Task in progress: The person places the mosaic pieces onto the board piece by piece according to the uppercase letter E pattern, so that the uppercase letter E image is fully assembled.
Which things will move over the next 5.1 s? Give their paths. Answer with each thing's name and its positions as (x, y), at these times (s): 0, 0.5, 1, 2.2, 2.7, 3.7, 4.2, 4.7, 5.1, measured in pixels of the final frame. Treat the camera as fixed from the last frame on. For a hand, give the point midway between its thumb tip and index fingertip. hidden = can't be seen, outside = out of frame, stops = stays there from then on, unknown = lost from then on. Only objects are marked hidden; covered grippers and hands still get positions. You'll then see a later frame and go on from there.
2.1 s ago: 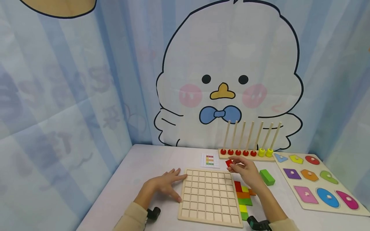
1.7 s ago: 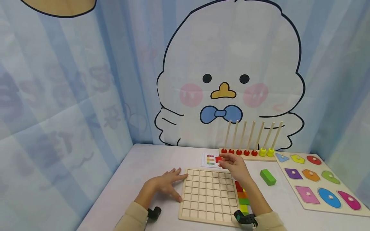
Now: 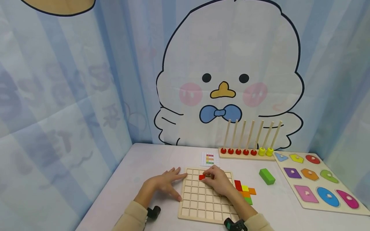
red square mosaic tile: (238, 183) (238, 183) (238, 183) (238, 183) (238, 183) (238, 182) (237, 175) (228, 167) (222, 164)
right hand: (203, 176) (210, 165) (225, 160) (235, 178) (236, 180) (236, 181) (235, 171) (229, 163) (224, 162)

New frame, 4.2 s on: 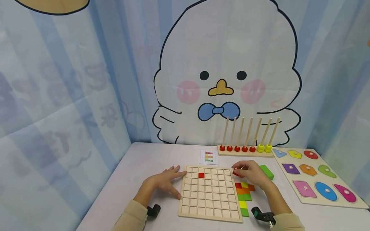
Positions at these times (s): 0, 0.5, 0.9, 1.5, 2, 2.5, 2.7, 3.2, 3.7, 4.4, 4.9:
red square mosaic tile: (236, 172) (227, 164) (221, 162) (212, 167) (210, 174) (209, 176) stops
right hand: (234, 168) (228, 161) (223, 159) (214, 165) (211, 172) (210, 174) (210, 175) (212, 173) (213, 172) (227, 167) (234, 174)

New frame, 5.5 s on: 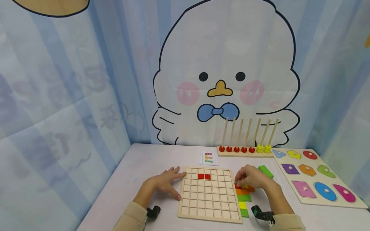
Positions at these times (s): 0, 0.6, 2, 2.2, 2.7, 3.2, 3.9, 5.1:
red square mosaic tile: (238, 186) (237, 184) (229, 170) (225, 170) (217, 170) (214, 170) (214, 176) (214, 177)
right hand: (236, 182) (236, 183) (228, 167) (225, 167) (218, 167) (215, 168) (215, 174) (217, 172)

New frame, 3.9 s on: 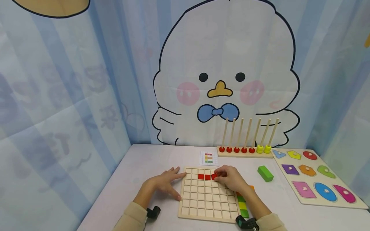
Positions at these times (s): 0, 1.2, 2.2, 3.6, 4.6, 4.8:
right hand: (215, 174) (217, 172) (236, 170) (241, 183) (239, 181) (237, 178)

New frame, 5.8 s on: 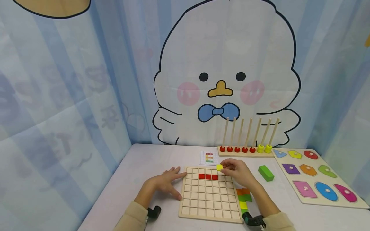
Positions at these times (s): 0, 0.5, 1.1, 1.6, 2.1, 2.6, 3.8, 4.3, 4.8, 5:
yellow square mosaic tile: (220, 167) (208, 166) (203, 176) (202, 181) stops
right hand: (221, 167) (210, 166) (205, 176) (203, 180) (203, 181) (204, 181) (229, 168) (240, 173) (247, 181) (248, 184)

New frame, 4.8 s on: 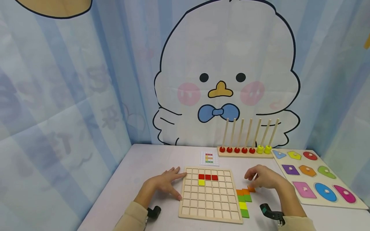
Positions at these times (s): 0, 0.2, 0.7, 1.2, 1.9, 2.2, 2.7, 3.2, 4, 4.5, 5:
orange square mosaic tile: (251, 189) (251, 189) (251, 188) (250, 187) (241, 177) (232, 173) (221, 172) (215, 175) (207, 180) (203, 186) (201, 188)
right hand: (247, 182) (247, 184) (249, 188) (250, 187) (239, 175) (231, 171) (222, 171) (216, 173) (208, 179) (204, 185) (202, 187)

